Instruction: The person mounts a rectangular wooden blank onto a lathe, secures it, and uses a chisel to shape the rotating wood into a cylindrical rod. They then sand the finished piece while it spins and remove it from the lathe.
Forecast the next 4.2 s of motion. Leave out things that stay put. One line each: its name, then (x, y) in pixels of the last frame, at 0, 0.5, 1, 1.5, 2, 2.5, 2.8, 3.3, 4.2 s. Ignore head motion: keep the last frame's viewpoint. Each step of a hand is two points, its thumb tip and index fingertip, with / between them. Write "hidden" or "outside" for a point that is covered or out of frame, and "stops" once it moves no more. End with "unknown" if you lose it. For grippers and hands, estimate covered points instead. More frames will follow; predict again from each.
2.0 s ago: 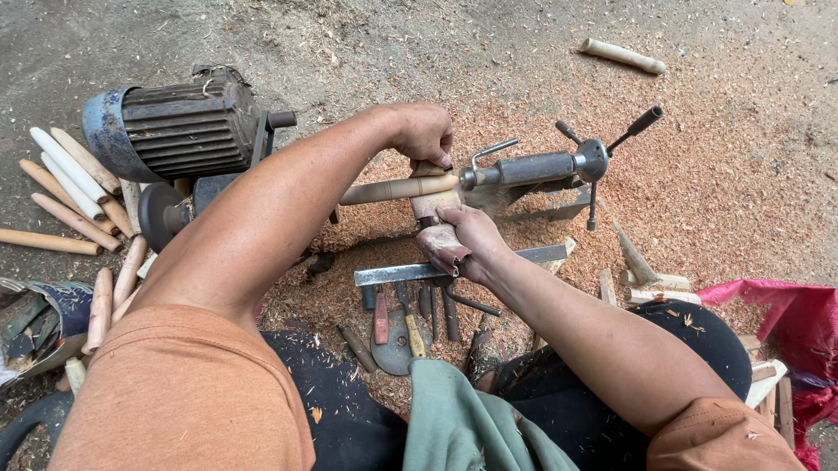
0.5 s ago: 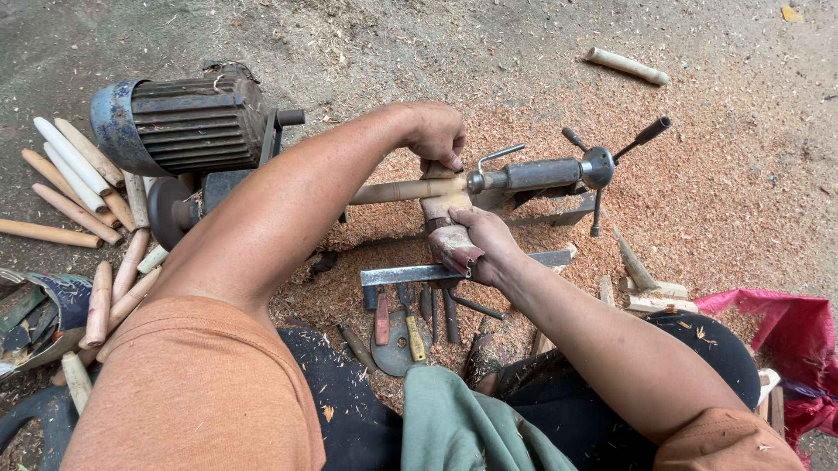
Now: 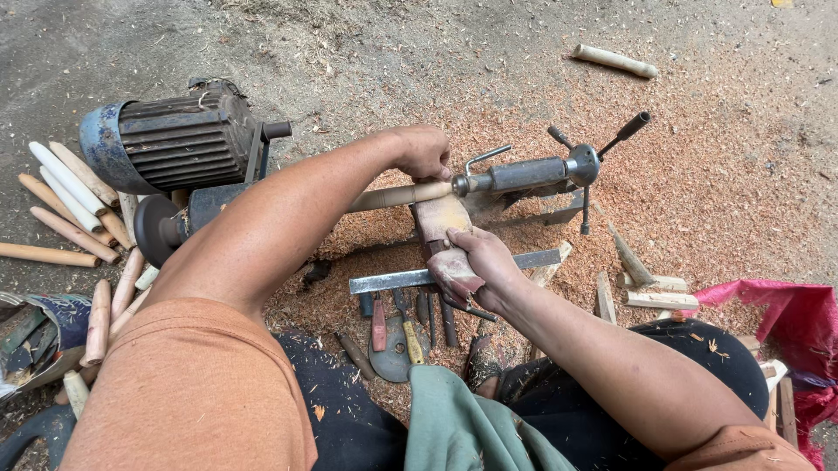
smooth turned wooden rod: (393, 196) (385, 181) (366, 184) (346, 192) (342, 188) (357, 181) (354, 181) (350, 188) (344, 189)
reddish sandpaper strip: (444, 229) (419, 357) (440, 346) stops
spoked metal handwheel: (583, 165) (583, 165) (566, 169) (537, 161) (551, 156) (567, 161) (561, 160) (553, 166) (553, 171)
left hand: (449, 180)/(434, 178) (389, 206)/(375, 199) (374, 203)/(358, 193) (375, 199)/(367, 192) (364, 192)/(362, 191) (360, 189)/(365, 187) (354, 188)/(355, 188) (360, 190)/(358, 190) (362, 196)/(355, 189)
right hand: (452, 227)/(442, 232) (452, 386)/(457, 363) (543, 209)/(555, 223) (514, 148)/(512, 150) (546, 173)/(538, 187) (580, 146)/(562, 130) (574, 150)/(554, 138) (569, 162)/(555, 159) (550, 190)/(528, 195)

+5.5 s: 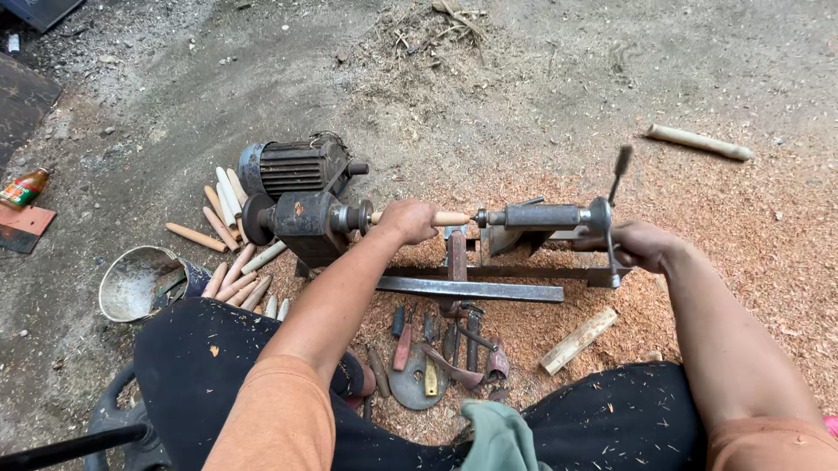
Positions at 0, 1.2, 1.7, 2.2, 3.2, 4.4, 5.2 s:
smooth turned wooden rod: (420, 218) (327, 180) hidden hidden hidden hidden hidden
pale rectangular wooden blank: (577, 340) (577, 340) (577, 340) (577, 340) (595, 309) (584, 316) (552, 291)
bent metal locking lever: (532, 201) hidden hidden hidden hidden (517, 210) (500, 214)
left hand: (432, 230)/(428, 224) (347, 192)/(342, 186) (212, 238)/(174, 226) (395, 233)/(406, 200) (585, 343)/(567, 320) (514, 203)/(495, 214) (534, 209)/(511, 216)
right hand: (609, 227)/(588, 224) (662, 257)/(646, 246) unknown

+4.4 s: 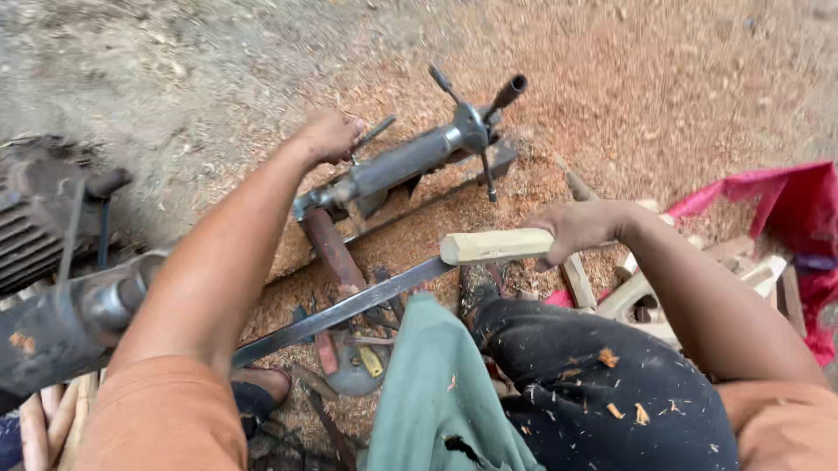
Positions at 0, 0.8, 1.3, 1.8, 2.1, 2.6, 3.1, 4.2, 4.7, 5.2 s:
pale rectangular wooden blank: (499, 245) (451, 248) (459, 249) stops
metal lathe tailstock: (397, 165) (397, 165) (397, 165) (413, 178) (416, 178) (410, 187) (415, 187) (430, 184) (426, 183) (421, 187)
spoked metal handwheel: (471, 128) (471, 128) (494, 143) (479, 149) (482, 150) (478, 156) (483, 159) (498, 157) (489, 157) (489, 159)
bent metal locking lever: (371, 133) (347, 162) (369, 179) (361, 187) (364, 192) (360, 191) (365, 184) (379, 193) (366, 202) (365, 200)
left hand: (362, 128)/(349, 151) (388, 128)/(366, 153) (399, 134)/(381, 164) (408, 145)/(387, 164) (407, 152)/(390, 164) (393, 144)/(384, 167) (405, 117)/(391, 144) (426, 133)/(410, 163) (422, 105)/(420, 114) (417, 121)/(409, 135)
right hand: (542, 275)/(533, 255) (469, 255)/(481, 244) (502, 186)/(502, 152) (455, 179)/(455, 162) (455, 187)/(453, 168) (448, 195)/(451, 171) (455, 188)/(461, 175) (467, 196)/(480, 173) (460, 193)/(468, 164) (454, 195)/(463, 161)

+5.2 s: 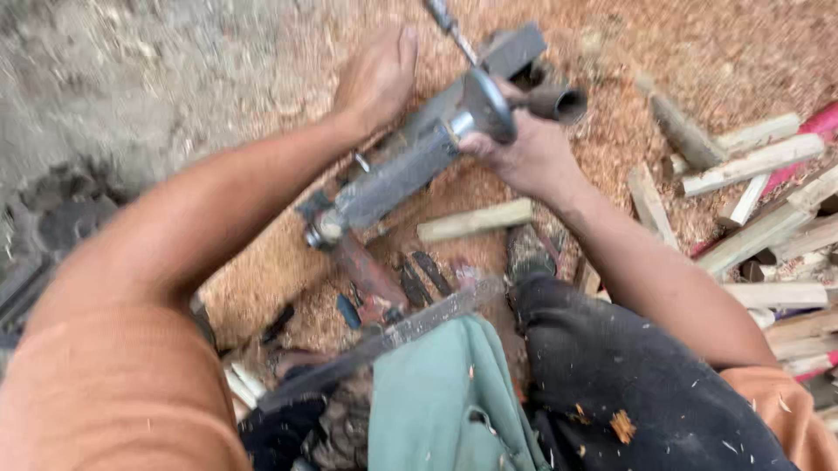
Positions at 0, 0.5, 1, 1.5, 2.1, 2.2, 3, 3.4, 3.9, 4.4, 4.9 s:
pale rectangular wooden blank: (474, 220) (474, 220) (474, 220) (474, 220) (474, 220) (474, 220) (538, 221) (299, 410) (161, 315) (228, 270) (274, 230)
metal lathe tailstock: (395, 177) (432, 187) (435, 111) (423, 105) (408, 113) (403, 105) (405, 103) (391, 101) (394, 88) (418, 75) (413, 68)
spoked metal handwheel: (488, 106) (523, 118) (520, 49) (505, 30) (489, 41) (489, 35) (498, 35) (469, 35) (470, 15) (493, 0) outside
bent metal locking lever: (360, 158) (389, 171) (356, 116) (348, 113) (337, 115) stops
left hand: (394, 39)/(392, 57) (410, 93)/(397, 129) (351, 115)/(346, 136) (339, 116)/(343, 132) (316, 243)/(309, 256) (399, 325)/(403, 331) (546, 222)/(522, 194) (373, 389)/(348, 425) (194, 348)/(156, 317) (235, 269)/(224, 243) (254, 230)/(269, 203)
right hand: (453, 158)/(466, 87) (497, 156)/(516, 144) (485, 79)/(490, 56) (472, 74)/(491, 76) (465, 84)/(483, 75) (465, 79)/(485, 74) (468, 82)/(479, 67) (448, 80)/(461, 64) (457, 66)/(471, 71) (473, 41)/(501, 54) (466, 40)/(489, 41)

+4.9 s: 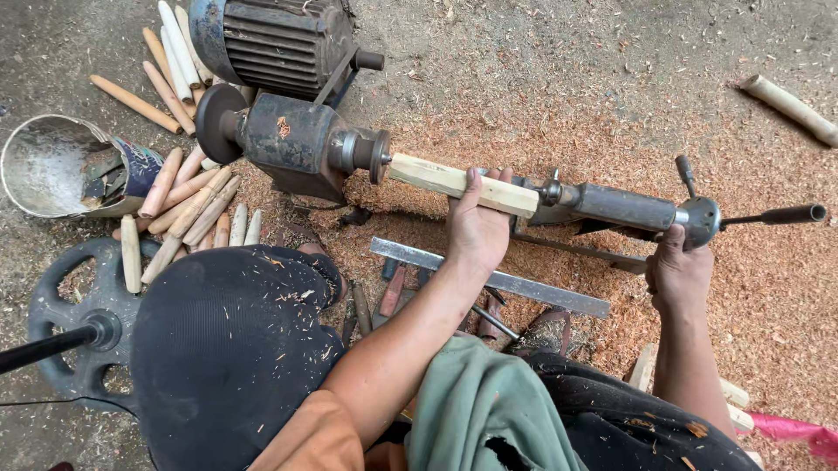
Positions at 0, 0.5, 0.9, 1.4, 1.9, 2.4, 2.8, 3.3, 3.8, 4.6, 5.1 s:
pale rectangular wooden blank: (462, 184) (465, 180) (463, 184) (470, 188) (476, 187) (486, 184) (483, 185) (481, 187) (480, 186) (466, 182) (472, 180)
metal lathe tailstock: (625, 209) (629, 203) (634, 214) (638, 214) (647, 208) (656, 204) (655, 205) (654, 209) (649, 215) (641, 218) (641, 218)
spoked metal handwheel: (699, 221) (706, 215) (714, 229) (719, 228) (728, 218) (738, 214) (734, 214) (726, 220) (719, 226) (703, 235) (684, 240)
left hand: (470, 173)/(476, 170) (473, 173)/(478, 172) (466, 169)/(480, 167) (492, 178)/(477, 171) (484, 174)/(469, 173) (494, 172)/(479, 172) (491, 174)/(479, 172) (489, 177)/(476, 175) (487, 176)/(474, 172) (443, 169)/(467, 169) (442, 162)/(468, 163)
right hand: (677, 228)/(664, 239) (695, 204)/(676, 207) (706, 216)/(694, 215) (710, 213)/(704, 219) (721, 200)/(720, 215) (738, 200)/(718, 205) (730, 198)/(717, 213) (723, 205)/(711, 211) (714, 209)/(707, 216) (825, 233)/(777, 203) (786, 227)/(722, 209)

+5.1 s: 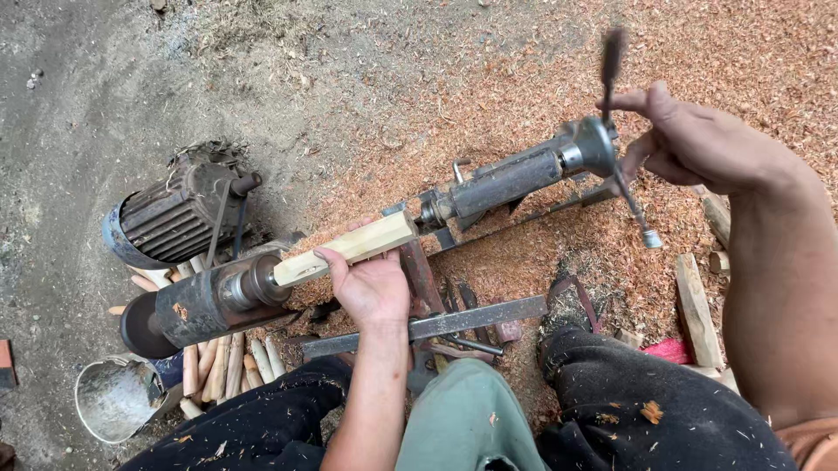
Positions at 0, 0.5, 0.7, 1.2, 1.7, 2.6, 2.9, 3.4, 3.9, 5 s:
metal lathe tailstock: (505, 182) (505, 182) (505, 182) (505, 182) (505, 182) (505, 182) (505, 182) (505, 182) (516, 178) (587, 154)
bent metal locking lever: (458, 167) (458, 167) (458, 167) (458, 167) (458, 167) (458, 167) (458, 167) (458, 167) (458, 167) (506, 146)
left hand: (312, 250)/(343, 226) (312, 253)/(341, 232) (309, 255)/(339, 233) (309, 253)/(340, 229) (307, 252)/(334, 233) (315, 246)/(338, 227) (332, 241)/(356, 224) (451, 271)/(458, 255) (566, 152)/(561, 150) (627, 134)/(619, 136)
right hand: (660, 83)/(598, 97) (668, 84)/(609, 78) (637, 109)/(596, 108) (632, 99)/(592, 96) (635, 101)/(592, 87) (664, 133)/(615, 109) (603, 81)/(575, 57) (684, 99)/(641, 61) (621, 99)/(625, 60) (509, 170)/(525, 150)

